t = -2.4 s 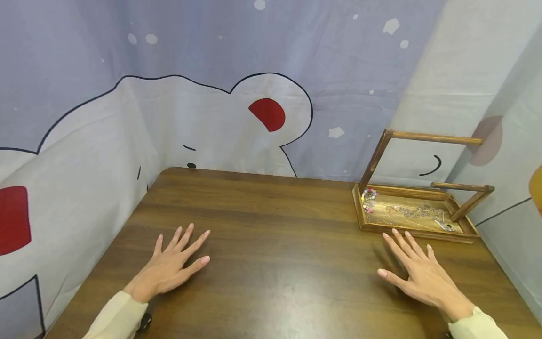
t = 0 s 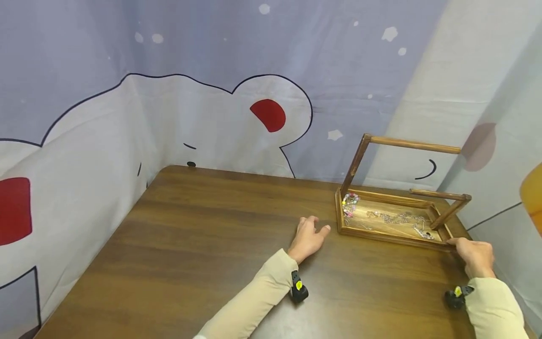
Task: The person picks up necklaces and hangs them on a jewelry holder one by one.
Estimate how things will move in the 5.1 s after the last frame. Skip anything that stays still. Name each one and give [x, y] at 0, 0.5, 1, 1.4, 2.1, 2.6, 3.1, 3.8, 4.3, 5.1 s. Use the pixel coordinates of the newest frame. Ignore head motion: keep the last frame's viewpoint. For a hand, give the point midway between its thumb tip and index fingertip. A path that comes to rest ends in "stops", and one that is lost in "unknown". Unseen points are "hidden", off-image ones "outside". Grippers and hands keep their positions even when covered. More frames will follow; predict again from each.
wooden jewelry stand with tray: [394, 211] [394, 211] [378, 214] [379, 213] [379, 213] [379, 213] [379, 213] [384, 211] stops
left hand: [319, 222] [336, 218] [323, 221] [323, 222] [324, 222] [324, 222] [324, 222] [326, 214] stops
right hand: [442, 243] [441, 242] [426, 246] [427, 243] [427, 239] [428, 238] [427, 236] [422, 232] [408, 217] [401, 224]

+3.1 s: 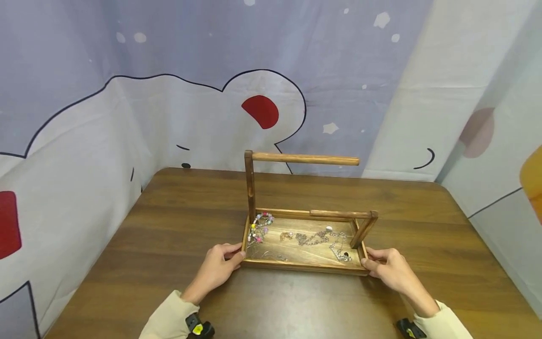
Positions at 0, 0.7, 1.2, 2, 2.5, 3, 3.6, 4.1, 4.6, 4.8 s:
thin silver necklace with bar pendant: [340, 252] [340, 252] [340, 252] hidden hidden [328, 251] [328, 251] [327, 250] stops
left hand: [242, 247] [245, 238] stops
right hand: [358, 253] [345, 252] [334, 234] [332, 240] [331, 244] [328, 244] [332, 248] [327, 244] [324, 240] [320, 241]

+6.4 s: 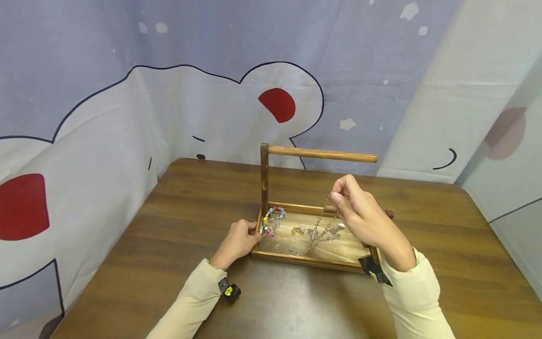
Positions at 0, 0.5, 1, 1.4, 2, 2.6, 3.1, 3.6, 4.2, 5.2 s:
thin silver necklace with bar pendant: [323, 224] [320, 209] [315, 201] [322, 199] [344, 193] [367, 186] [371, 175] [359, 173] [337, 171] [285, 171]
right hand: [330, 196] [321, 184] [318, 175] [328, 174] [352, 168] [380, 158] [380, 148] [367, 147] [343, 146] [286, 147]

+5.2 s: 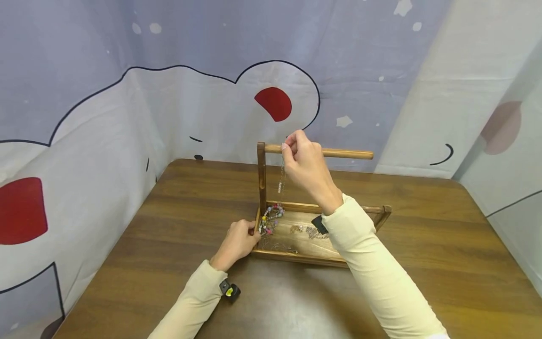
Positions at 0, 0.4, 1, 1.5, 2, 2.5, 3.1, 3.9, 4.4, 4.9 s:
thin silver necklace with bar pendant: [282, 169] [271, 170] [267, 167] stops
right hand: [282, 146] [266, 150] [265, 159] [268, 206] [293, 232] [317, 231] [324, 236] [321, 231] [320, 227] [324, 225]

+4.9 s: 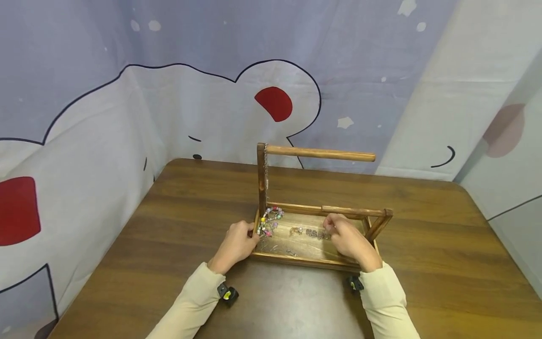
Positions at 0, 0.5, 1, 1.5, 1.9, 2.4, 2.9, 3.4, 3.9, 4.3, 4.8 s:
gold chain necklace: [318, 234] [317, 235] [319, 243] hidden hidden [311, 212] [309, 203] [320, 200] [343, 196] [364, 182] [371, 184]
right hand: [324, 227] [316, 228] [311, 234] [310, 225] [313, 204] [314, 179] [317, 167] [331, 162] [353, 154] [374, 148] [382, 144]

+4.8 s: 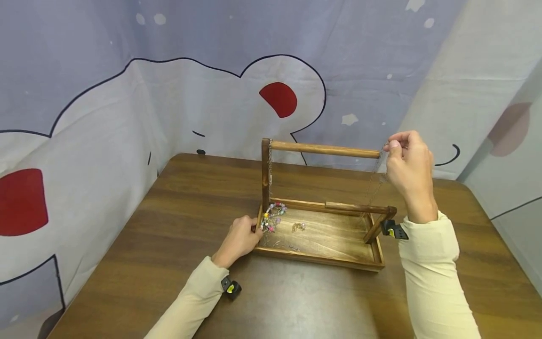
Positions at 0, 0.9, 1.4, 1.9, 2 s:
gold chain necklace: [378, 179] [346, 178] [324, 182] [303, 183] hidden
right hand: [387, 141] [350, 141] [325, 146] [301, 151] unknown

